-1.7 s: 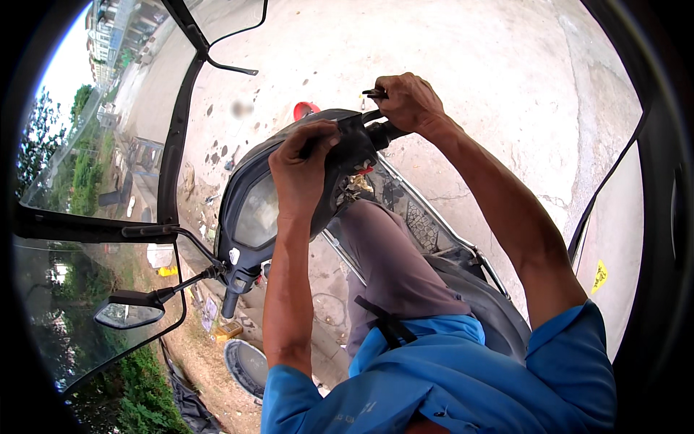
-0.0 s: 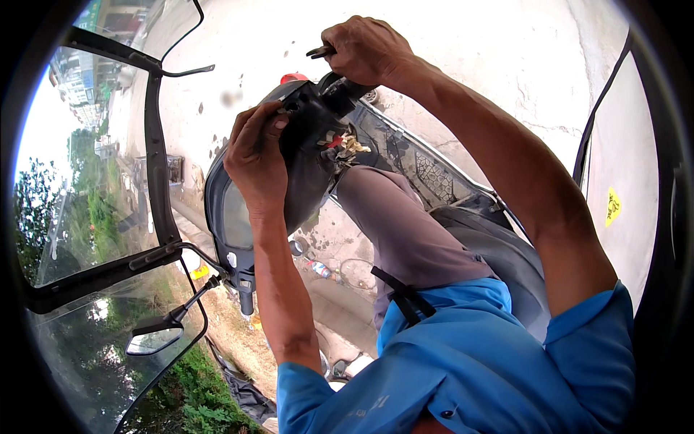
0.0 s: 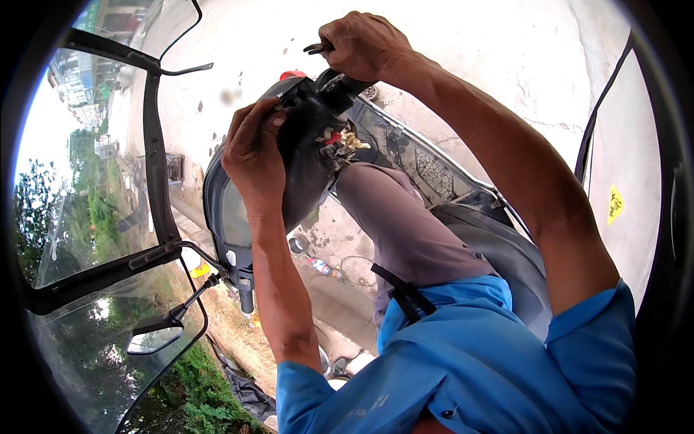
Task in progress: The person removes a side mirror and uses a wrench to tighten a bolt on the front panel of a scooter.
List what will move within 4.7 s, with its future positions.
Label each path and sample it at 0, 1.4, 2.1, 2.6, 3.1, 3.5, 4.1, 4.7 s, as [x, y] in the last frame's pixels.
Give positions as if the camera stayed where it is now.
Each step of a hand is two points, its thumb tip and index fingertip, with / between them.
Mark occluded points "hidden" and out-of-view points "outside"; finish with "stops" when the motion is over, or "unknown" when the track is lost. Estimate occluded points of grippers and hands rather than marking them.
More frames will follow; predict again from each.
black open-end wrench: [335, 47] [348, 112] [364, 124] [304, 70] [288, 76] [282, 75] [277, 83] hidden
left hand: [278, 114]/[274, 102] [265, 113]/[276, 95] [273, 113]/[279, 92] [287, 100]/[279, 92] [252, 112]/[246, 107] [249, 114]/[245, 106] stops
right hand: [333, 51]/[338, 48] [304, 105]/[307, 110] [330, 100]/[322, 106] [284, 90]/[282, 83] [286, 91]/[290, 80] [283, 92]/[291, 71] [277, 101]/[283, 86] [290, 90]/[295, 69]

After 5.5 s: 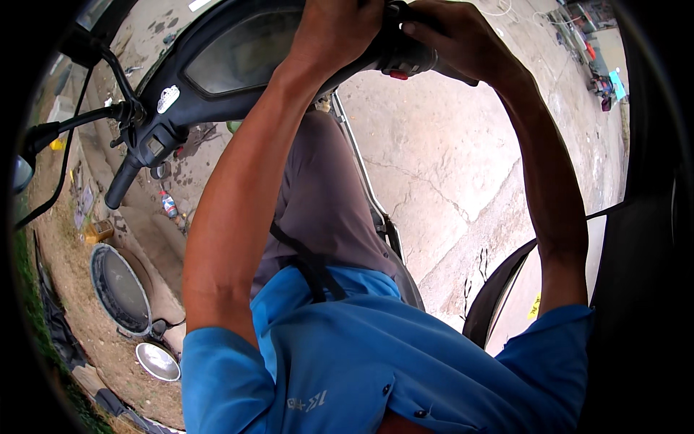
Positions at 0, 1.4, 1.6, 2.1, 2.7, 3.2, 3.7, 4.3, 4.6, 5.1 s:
black open-end wrench: hidden [442, 28] [450, 43] [467, 84] [446, 14] [419, 17] stops
left hand: outside [402, 21]/[402, 12] [403, 20]/[408, 13] [392, 14]/[392, 7] [396, 21]/[398, 12] [399, 22]/[406, 11] [394, 21]/[398, 12] [392, 18]/[408, 16] [385, 24]/[388, 11] [388, 22]/[403, 15]
right hand: [408, 25]/[410, 17] [426, 22]/[424, 33] [434, 27]/[428, 36] [463, 51]/[444, 49] [441, 14]/[441, 9] [422, 19]/[419, 20] stops

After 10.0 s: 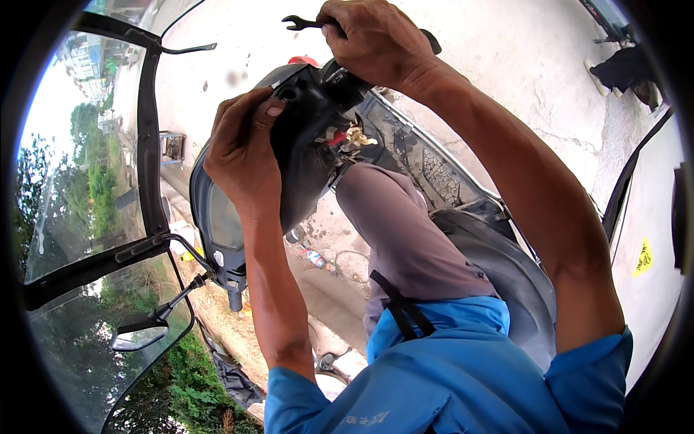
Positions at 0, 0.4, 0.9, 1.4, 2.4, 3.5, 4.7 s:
small metal bolt: [281, 102] [276, 105] [266, 114] [269, 111] [284, 102] [284, 99] hidden
left hand: [276, 104]/[269, 92] [267, 108]/[268, 92] [254, 114]/[261, 99] [260, 113]/[269, 99] [283, 108]/[276, 89] [281, 108]/[270, 93] [285, 108]/[277, 105]

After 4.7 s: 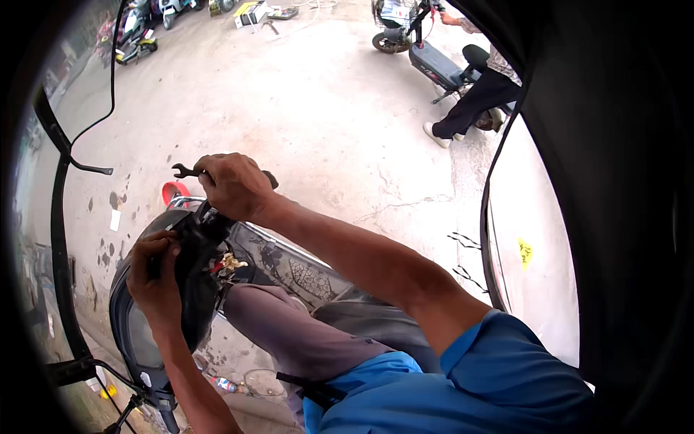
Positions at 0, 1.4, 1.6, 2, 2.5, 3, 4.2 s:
left hand: [172, 248]/[167, 246] [174, 247]/[167, 240] [173, 246]/[168, 238] [176, 246]/[168, 234] [174, 248]/[168, 230] [172, 249]/[168, 237] [175, 249]/[166, 235]

